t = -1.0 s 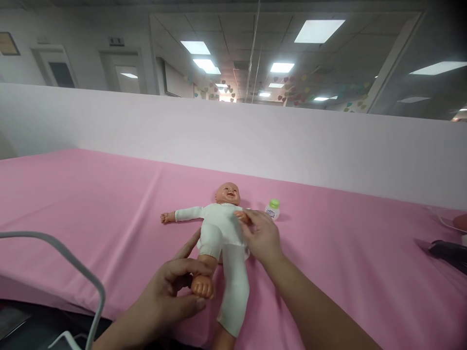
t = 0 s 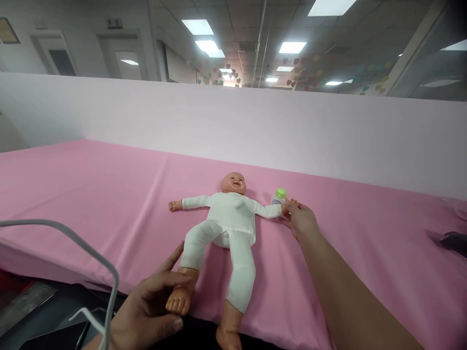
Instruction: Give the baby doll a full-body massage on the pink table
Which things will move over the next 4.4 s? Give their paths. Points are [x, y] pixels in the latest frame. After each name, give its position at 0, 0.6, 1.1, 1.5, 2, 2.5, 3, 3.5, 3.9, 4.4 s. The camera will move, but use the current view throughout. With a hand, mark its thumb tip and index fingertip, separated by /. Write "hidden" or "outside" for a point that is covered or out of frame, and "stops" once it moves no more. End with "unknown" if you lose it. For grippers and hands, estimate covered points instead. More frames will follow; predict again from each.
left hand: [181, 323]/[189, 281] [216, 289]/[226, 256] [207, 291]/[215, 258] [179, 329]/[187, 290] [187, 322]/[195, 284] [227, 281]/[232, 254] [225, 268]/[227, 241] [179, 324]/[186, 289] [178, 323]/[181, 291] [186, 286]/[192, 261]
right hand: [285, 201]/[288, 202] [233, 219]/[225, 210] [251, 213]/[245, 203] [283, 206]/[295, 199] [278, 205]/[295, 196] [236, 218]/[229, 214] [235, 222]/[229, 217] [285, 198]/[290, 197] [284, 214]/[284, 213] [284, 195]/[290, 192]

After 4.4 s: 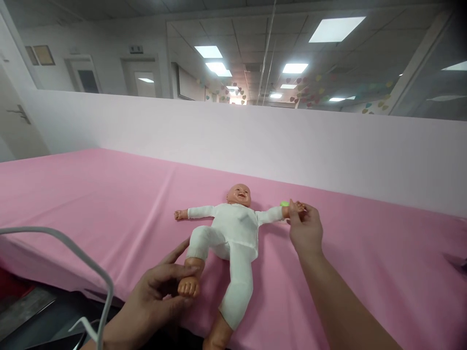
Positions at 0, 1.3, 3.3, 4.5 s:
left hand: [191, 297]/[197, 271] [184, 321]/[190, 290] [182, 344]/[188, 308] [229, 279]/[232, 257]

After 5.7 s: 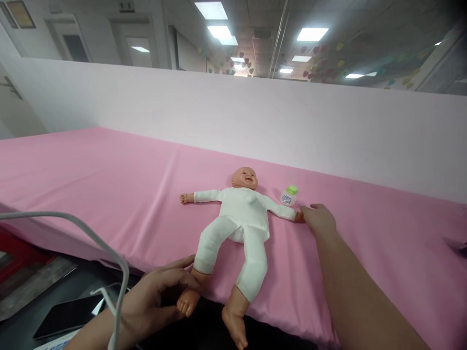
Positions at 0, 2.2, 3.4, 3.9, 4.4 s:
left hand: [189, 316]/[199, 294] [219, 185]/[215, 182] [201, 180]/[201, 182] [189, 181]/[192, 184] [232, 202]/[233, 196]
right hand: [302, 210]/[311, 206] [291, 276]/[296, 252] unknown

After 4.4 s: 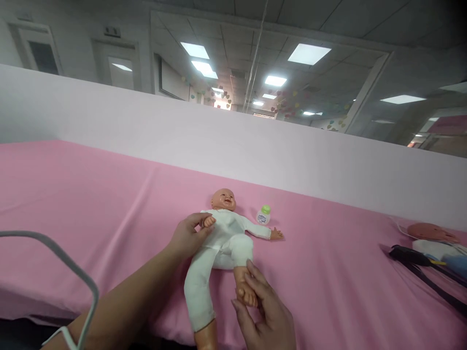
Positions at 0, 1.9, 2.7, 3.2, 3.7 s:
left hand: [213, 227]/[214, 220] [210, 222]/[210, 216] [197, 211]/[196, 209] [171, 210]/[171, 211] [201, 214]/[200, 212]
right hand: [240, 299]/[245, 274] [247, 304]/[250, 281] [246, 316]/[250, 290] unknown

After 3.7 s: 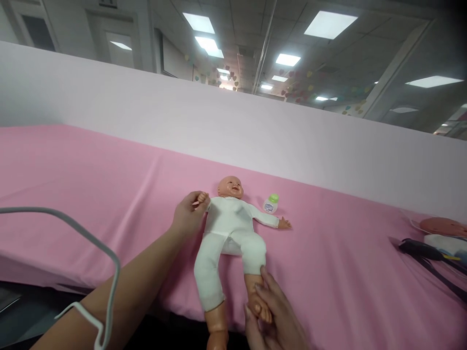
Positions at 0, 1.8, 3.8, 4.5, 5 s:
left hand: [208, 200]/[207, 197] [195, 194]/[195, 195] [188, 187]/[191, 191] [225, 223]/[232, 214] [179, 191]/[180, 193]

